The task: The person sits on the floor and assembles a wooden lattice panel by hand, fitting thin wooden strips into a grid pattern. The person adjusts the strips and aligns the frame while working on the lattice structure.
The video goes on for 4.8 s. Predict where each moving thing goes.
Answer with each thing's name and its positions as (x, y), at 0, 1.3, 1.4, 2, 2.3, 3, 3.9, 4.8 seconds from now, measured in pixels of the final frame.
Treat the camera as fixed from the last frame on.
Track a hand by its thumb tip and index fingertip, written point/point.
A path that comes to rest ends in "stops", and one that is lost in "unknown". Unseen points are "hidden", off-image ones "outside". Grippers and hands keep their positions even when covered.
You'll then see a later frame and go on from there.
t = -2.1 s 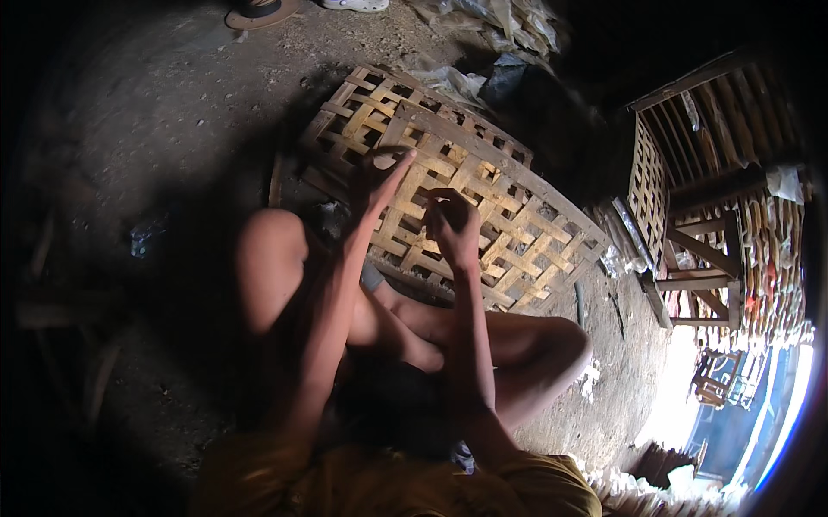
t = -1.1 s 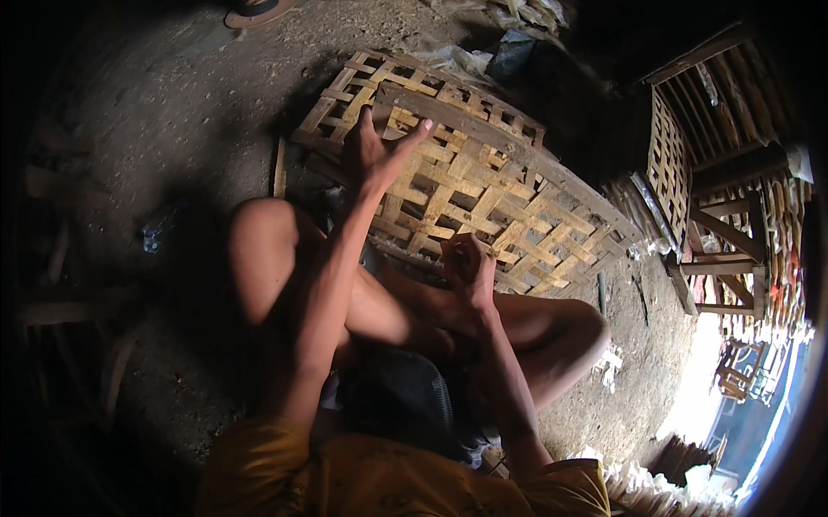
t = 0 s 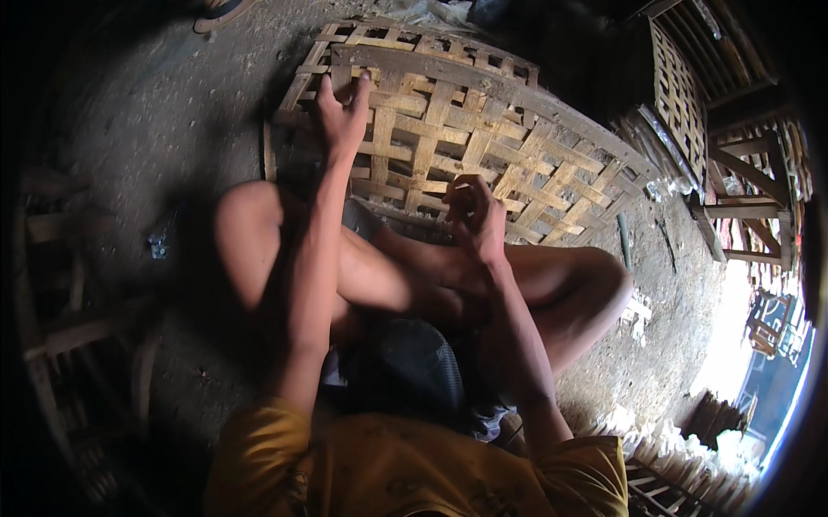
woven wooden lattice panel: (472, 146) (489, 153) (491, 150) (515, 111) (468, 95) (477, 85) (460, 93) (470, 94)
left hand: (373, 72)/(349, 71) (353, 64)/(345, 67) (349, 70)/(341, 70) (276, 75)/(276, 87) (322, 75)/(313, 89) (341, 75)/(343, 72) (330, 76)/(335, 90) (331, 77)/(337, 92)
right hand: (458, 202)/(455, 188) (511, 185)/(510, 190) (516, 189)/(515, 193) (545, 190)/(548, 185) (496, 175)/(493, 163) (475, 147)/(467, 136) (472, 149)/(469, 145) (473, 148)/(467, 138)

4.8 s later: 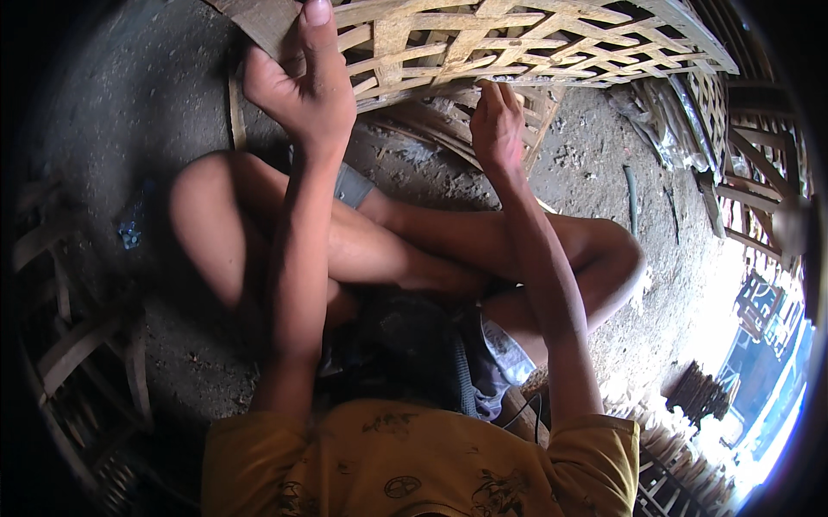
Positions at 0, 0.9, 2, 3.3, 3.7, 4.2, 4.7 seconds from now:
woven wooden lattice panel: (498, 34) (521, 31) (516, 32) (518, 38) (516, 31) (514, 24) (507, 28)
left hand: (303, 7)/(314, 28) (343, 14)/(343, 12) (342, 5)/(344, 10) (334, 10)/(339, 17) (322, 1)/(334, 20) (335, 1)/(334, 7) outside/(345, 15)
right hand: (487, 95)/(480, 84) (495, 93)/(491, 87) (486, 87)/(480, 82) (498, 87)/(495, 96) (509, 89)/(504, 95) (502, 86)/(500, 80) (493, 82)/(494, 78)

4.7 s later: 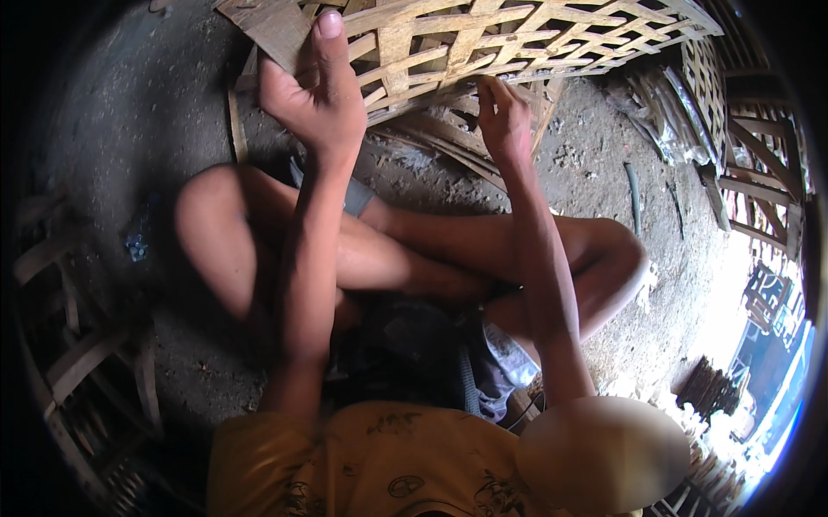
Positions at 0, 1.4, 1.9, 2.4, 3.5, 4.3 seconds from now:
woven wooden lattice panel: (489, 32) (550, 48) (550, 46) (527, 43) (518, 34) (520, 36)
left hand: (322, 20)/(328, 33) (343, 42)/(322, 30) (363, 35)/(331, 18) (371, 36)/(348, 30) (368, 32)/(347, 21) (372, 28)/(348, 28)
right hand: (482, 86)/(482, 82) (517, 105)/(515, 102) (504, 102)/(503, 98) (475, 109)/(474, 105) (484, 105)/(480, 102) (504, 102)/(500, 98)

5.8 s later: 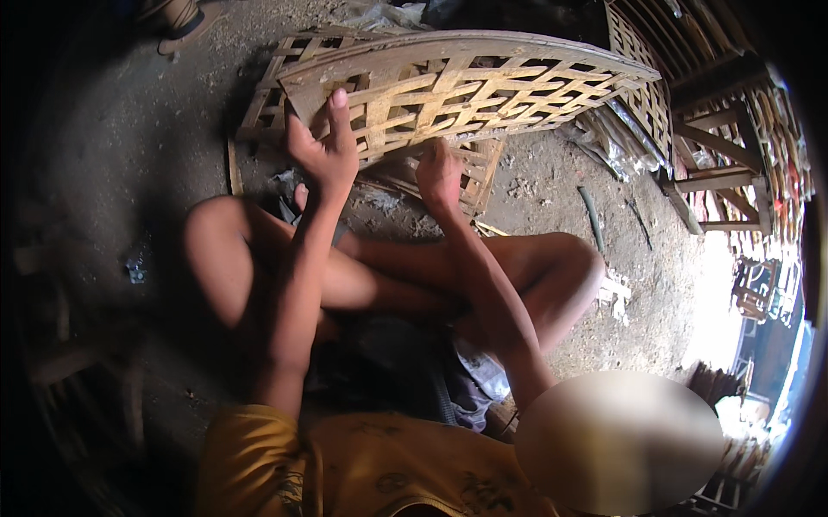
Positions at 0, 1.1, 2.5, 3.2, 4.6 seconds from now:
woven wooden lattice panel: (476, 90) (460, 86) (471, 90) (463, 108) (459, 100)
left hand: (339, 92)/(321, 82) (339, 93)/(320, 82) (338, 127)/(343, 110) (390, 130)/(382, 91) (342, 125)/(334, 107)
right hand: (427, 149)/(430, 149) (444, 142)/(451, 146) (557, 170)/(542, 170) (594, 173)/(591, 161) (490, 156)/(486, 149)

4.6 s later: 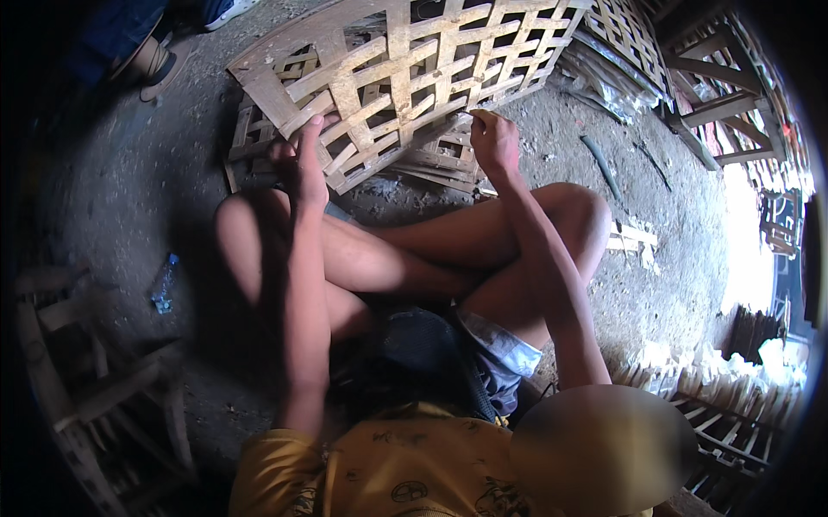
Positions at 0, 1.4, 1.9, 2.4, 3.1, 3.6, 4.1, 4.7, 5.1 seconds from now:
woven wooden lattice panel: (427, 71) (448, 65) (445, 64) (434, 73) (438, 71) (432, 74) (433, 72) (445, 68) (437, 70)
left hand: (315, 122)/(306, 108) (328, 124)/(335, 120) (323, 125)/(329, 122) (325, 124)/(332, 123) (325, 127)/(331, 126) (320, 128)/(324, 128) (322, 127)/(326, 124) (327, 124)/(331, 119) (326, 125)/(334, 121)
right hand: (476, 120)/(472, 113) (475, 116)/(468, 112) (482, 117)/(476, 112) (472, 123)/(466, 121) (464, 129)/(457, 124) (447, 140)/(443, 133) (468, 126)/(464, 123) stops

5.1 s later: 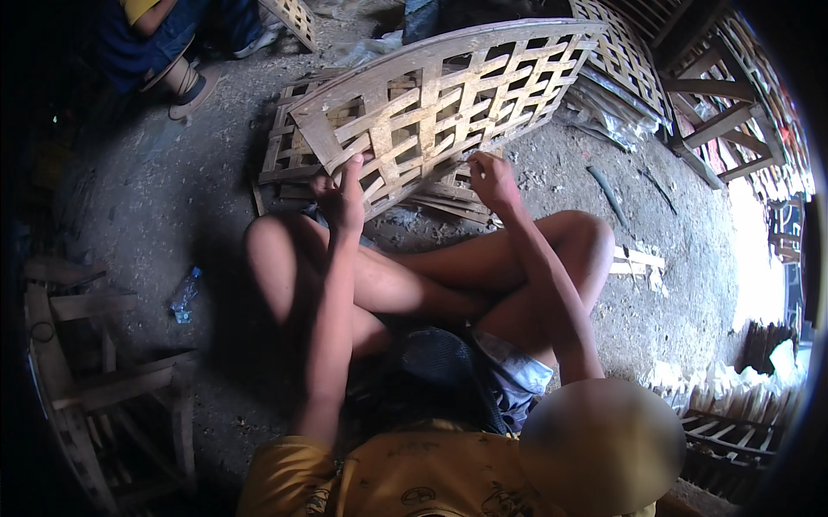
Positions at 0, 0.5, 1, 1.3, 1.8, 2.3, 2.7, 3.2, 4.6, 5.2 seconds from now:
right hand: (475, 162)/(473, 159) (474, 160)/(472, 157) (481, 156)/(481, 153) (480, 155)/(478, 157) (480, 154)/(481, 157) (484, 150)/(480, 145) (485, 154)/(478, 147) (474, 153)/(470, 151) (490, 153)/(487, 151) (503, 145)/(500, 142)

